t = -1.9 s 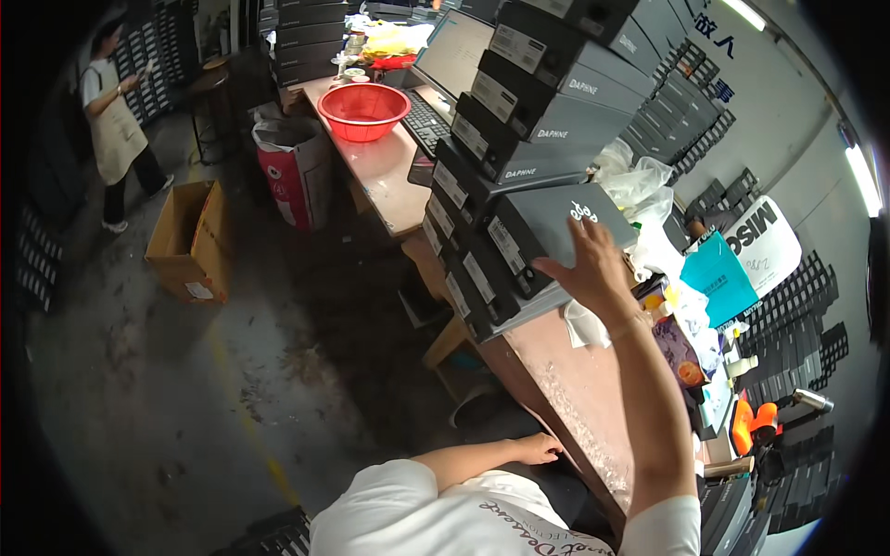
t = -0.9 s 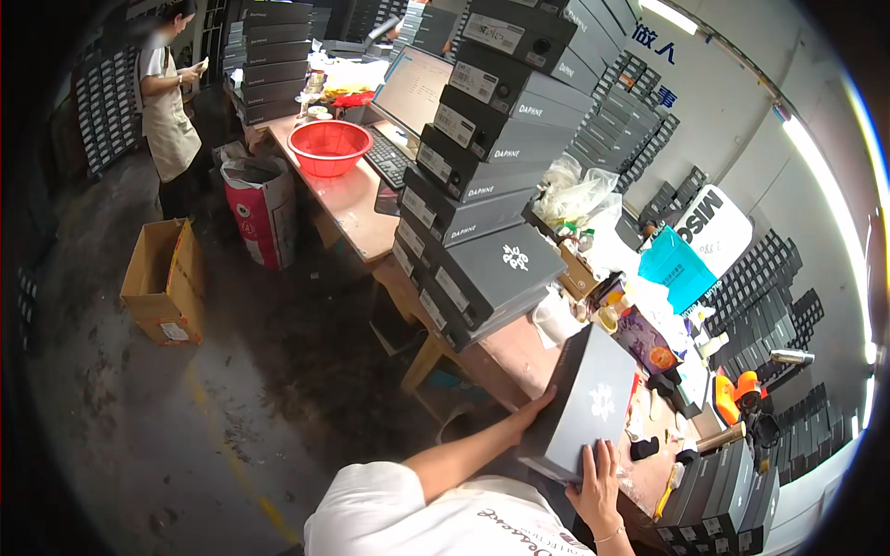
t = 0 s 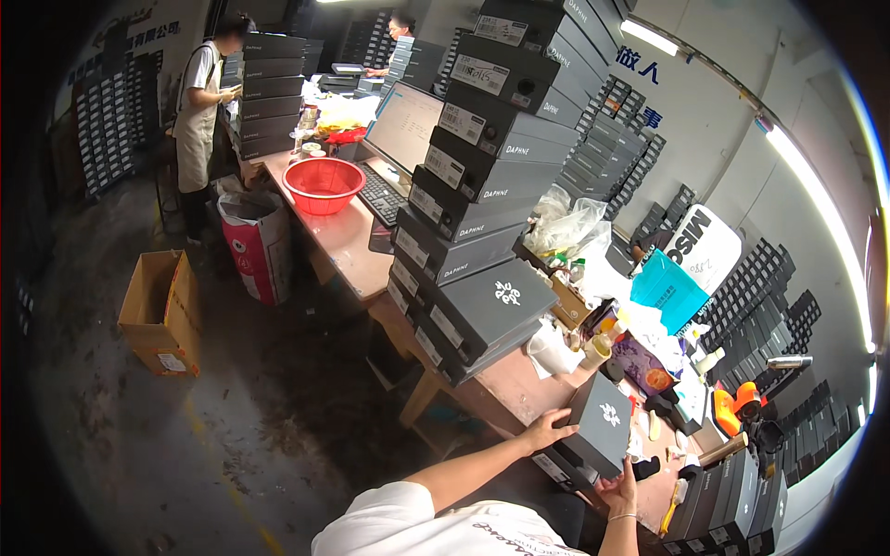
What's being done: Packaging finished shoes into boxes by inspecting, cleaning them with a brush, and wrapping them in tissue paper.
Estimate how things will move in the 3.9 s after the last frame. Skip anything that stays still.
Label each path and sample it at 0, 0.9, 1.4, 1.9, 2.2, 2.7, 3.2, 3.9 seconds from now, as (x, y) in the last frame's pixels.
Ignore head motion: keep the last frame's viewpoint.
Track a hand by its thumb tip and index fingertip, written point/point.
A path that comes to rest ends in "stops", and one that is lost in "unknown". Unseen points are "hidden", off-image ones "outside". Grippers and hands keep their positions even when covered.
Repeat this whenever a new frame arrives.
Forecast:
gray shoebox lid with white interior: (601, 421) (529, 377) stops
stack of dark gray shoeboxes: (537, 44) (537, 44) (521, 48) (579, 51) (655, 110) (599, 190) (546, 224) (540, 216)
left hand: (577, 427)/(568, 410) (538, 389)/(537, 369) (539, 322)/(537, 299) (508, 112)/(561, 108) (560, 147)/(606, 130) (507, 302)/(545, 286) (417, 274)/(415, 255) (521, 78)/(515, 79)
right hand: (632, 456)/(613, 457) (588, 212)/(605, 160) (543, 114)/(522, 61) (605, 162)/(595, 90) (662, 246)/(673, 166) (572, 375)/(569, 338) (497, 378)/(497, 348) (599, 223)/(625, 185)

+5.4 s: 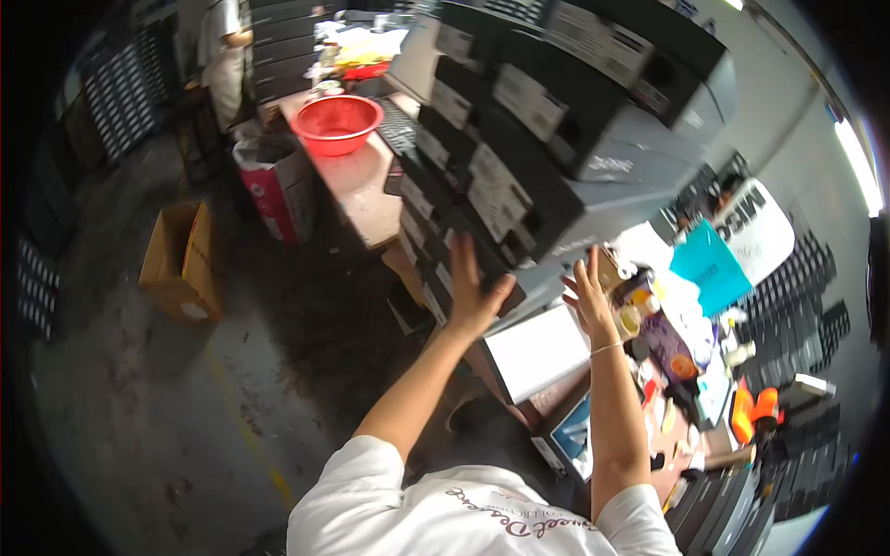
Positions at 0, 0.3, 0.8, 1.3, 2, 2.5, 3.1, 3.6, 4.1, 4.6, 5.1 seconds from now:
blue high-heeled shoe: (567, 435) (567, 435) (551, 402) (575, 378) (508, 422) (564, 419) (547, 426) (553, 435) (549, 425) (524, 426) (534, 429)
white toe insert: hidden (614, 389) (614, 389) (605, 358) (564, 416) (585, 428) (606, 439) (576, 444) (557, 437) (547, 400) hidden
white tissue paper sheet: (599, 431) (599, 431) (590, 416) (594, 408) stops
crumpled white paper wad: hidden hidden hidden (591, 383) hidden hidden hidden hidden hidden (560, 396) (564, 408)
left hand: (513, 279)/(463, 234) (506, 384)/(509, 369) (577, 388)/(594, 373) (606, 366)/(613, 356) (565, 428)/(569, 429) (584, 395)/(586, 409) (561, 393)/(575, 420) (583, 421)/(576, 439) (567, 404)/(573, 417) (540, 395)/(556, 420) (552, 403)/(559, 420)
right hand: (579, 261)/(590, 251) (650, 386)/(660, 372) (560, 436)/(574, 419) (601, 423)/(613, 408) (575, 446)/(576, 412) (585, 446)/(595, 426) (622, 443)/(617, 431) (594, 453)/(600, 440) (560, 464)/(564, 459) (554, 404)/(561, 392) (557, 425)/(570, 409)

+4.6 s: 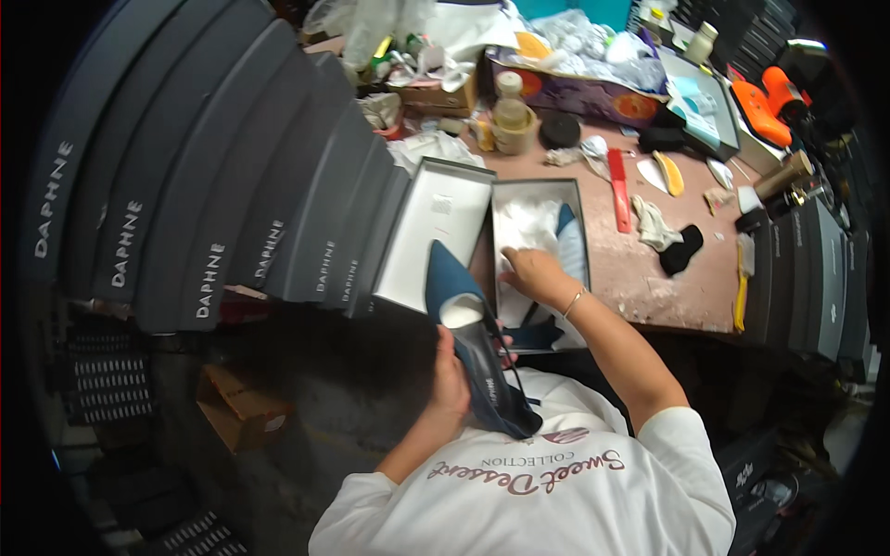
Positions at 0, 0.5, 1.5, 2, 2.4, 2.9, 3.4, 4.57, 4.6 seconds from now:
blue high-heeled shoe: (473, 341) (487, 336) (444, 284) (436, 245) (453, 266) (426, 248) (399, 313) (444, 361) (443, 364)
white toe insert: (460, 310) hidden hidden (407, 212) (438, 231) (405, 268) (365, 315) hidden hidden
crumpled white paper wad: (509, 263) (481, 308) hidden hidden hidden hidden hidden hidden hidden
left hand: (433, 325)/(492, 319) (453, 321)/(500, 313) (423, 268)/(466, 273) (423, 241)/(453, 238) (421, 266)/(483, 267) (428, 310)/(443, 256) (431, 302)/(471, 283) (446, 285)/(503, 300) (446, 287)/(503, 303)
right hand: (507, 277)/(507, 256) (487, 332)/(489, 304) (508, 328)/(508, 277) (489, 363)/(496, 297) (549, 361)/(529, 257) (514, 387)/(514, 325) (517, 325)/(502, 278) (666, 230)/(680, 230) (662, 229)/(681, 228)

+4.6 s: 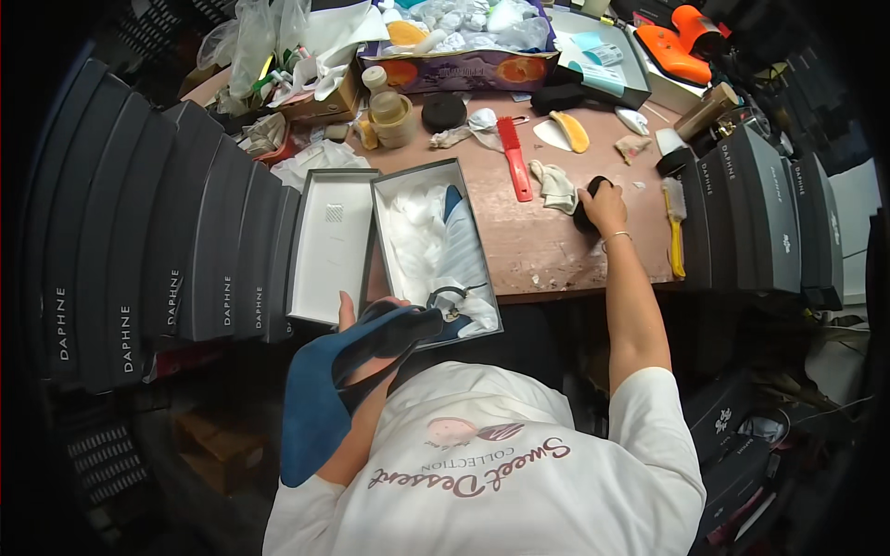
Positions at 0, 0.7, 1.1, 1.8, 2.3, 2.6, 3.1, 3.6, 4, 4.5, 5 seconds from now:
blue high-heeled shoe: (349, 373) (347, 326) (393, 374) (321, 340) (433, 251) (417, 320) (439, 336) (420, 328) (322, 218) (311, 241) (311, 241)
blue high-heeled shoe: (459, 256) (459, 256) (459, 256) (459, 256) (459, 256) (459, 256) (459, 256) (459, 256) (459, 256) (453, 269) (438, 225)
black oblong sponge brush: (591, 204) (424, 288) (387, 318) (377, 329) hidden hidden hidden (400, 337) (531, 184) stops
white tissue paper sheet: (434, 249) (434, 249) (434, 249) (434, 249) (434, 249) (434, 249) (434, 249) (434, 249) (439, 252) (458, 241) (438, 253)
left hand: (342, 295)/(396, 303) (349, 295)/(380, 289) (351, 301)/(374, 303) (322, 286)/(366, 293) (394, 362)/(378, 294) (414, 358)/(440, 312) (458, 385)/(459, 370) (443, 384)/(438, 373) (354, 245)/(336, 213) (455, 288)/(449, 258) (445, 310)/(452, 296)
right hand: (582, 193)/(604, 189) (456, 305)/(430, 283) (385, 360)/(376, 344) (407, 351)/(379, 333) (411, 315)/(402, 293) (429, 392)/(424, 356) (459, 350)/(436, 343) (446, 329)/(422, 308) (458, 302)/(446, 269) (487, 289)/(484, 260) (452, 255)/(464, 218)

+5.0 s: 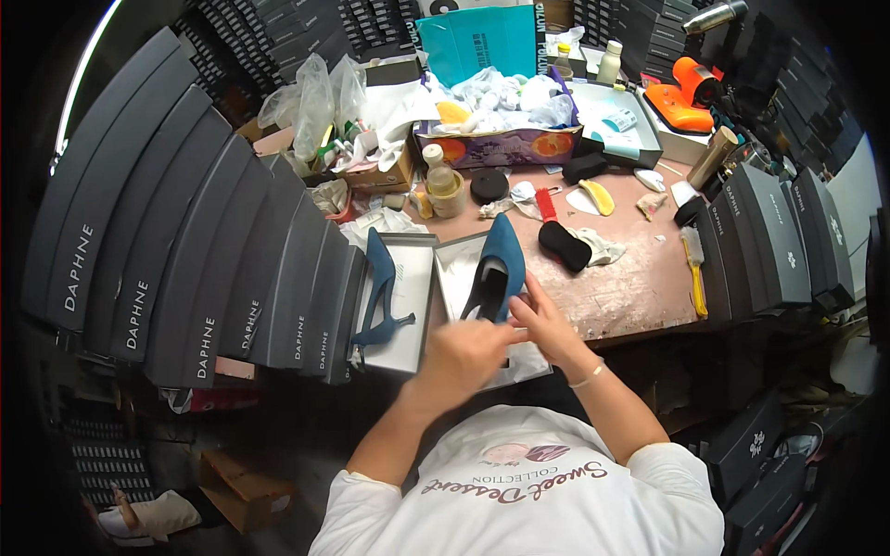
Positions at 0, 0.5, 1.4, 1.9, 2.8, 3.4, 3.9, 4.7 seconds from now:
blue high-heeled shoe: (378, 292) (378, 292) (378, 292) (382, 296) (400, 284) stops
blue high-heeled shoe: (495, 278) (396, 314) (404, 376) (393, 392) (441, 247) (461, 272) (475, 360) (427, 368)
white toe insert: (581, 202) (581, 202) hidden hidden (586, 213) (535, 279) (483, 325) (439, 339)
crumpled white paper wad: hidden hidden hidden hidden (442, 279) (466, 272) (470, 291) (478, 326)
left hand: (503, 346)/(509, 333) (402, 325)/(412, 309) (455, 368)/(459, 350) (446, 400)/(458, 384) (436, 327)/(441, 308) (470, 323)/(468, 304) (489, 387)/(479, 359) (452, 386)/(453, 369)
right hand: (506, 303)/(512, 275) (479, 343)/(477, 329) (449, 281)/(441, 265) (390, 309)/(395, 287) (585, 222)/(579, 194) (561, 256)/(544, 242) (480, 355)/(474, 341) (468, 346)/(472, 313)

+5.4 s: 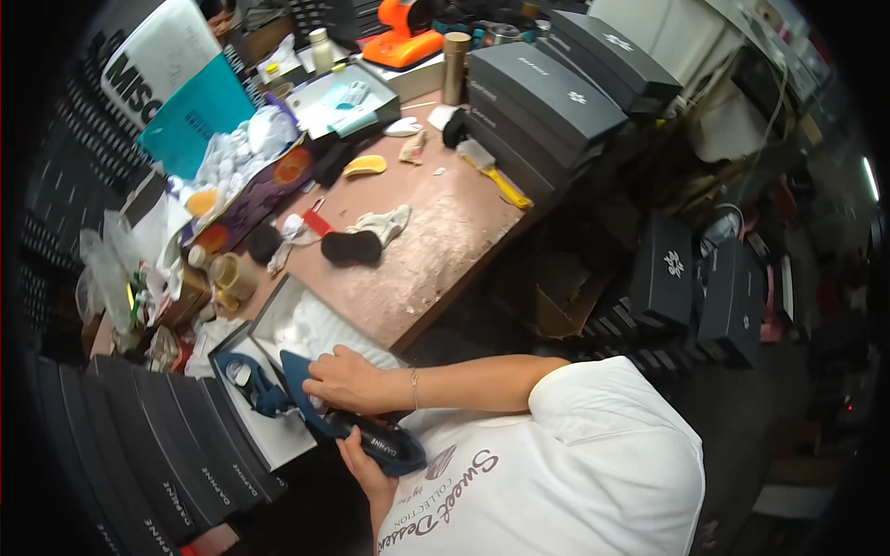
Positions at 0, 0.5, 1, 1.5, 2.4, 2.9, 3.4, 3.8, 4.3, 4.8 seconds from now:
blue high-heeled shoe: (348, 414) (344, 406) (354, 387) (351, 402) (242, 402) (289, 397) (252, 410) (215, 450) (244, 432) (314, 415)
white toe insert: hidden hidden (338, 368) (334, 382) hidden hidden hidden (192, 447) hidden hidden
black oblong sponge brush: (350, 247) (350, 247) (345, 250) (282, 268) (322, 388) (334, 416) (345, 439) (335, 283) (358, 286) (358, 286)
white tissue paper sheet: (320, 331) (320, 331) (320, 331) (320, 331) (320, 331) (320, 331) (320, 331) (320, 331) (318, 355) (256, 371)
left hand: (350, 429)/(354, 414) (321, 419)/(347, 399) (364, 394)/(376, 393) (368, 404)/(368, 403) (231, 446)/(254, 402) (276, 422)/(280, 381) (226, 467)/(244, 403) (196, 501)/(218, 429) (236, 508)/(237, 430) (340, 485)/(269, 412)
right hand: (326, 405)/(318, 389) (311, 371)/(291, 325) (360, 262)/(346, 241) (317, 278)/(292, 281) (364, 380)/(321, 374) (374, 458)/(373, 454) (394, 441)/(360, 446) (354, 323)/(336, 322) (360, 387)/(351, 379) (354, 439)/(343, 440)

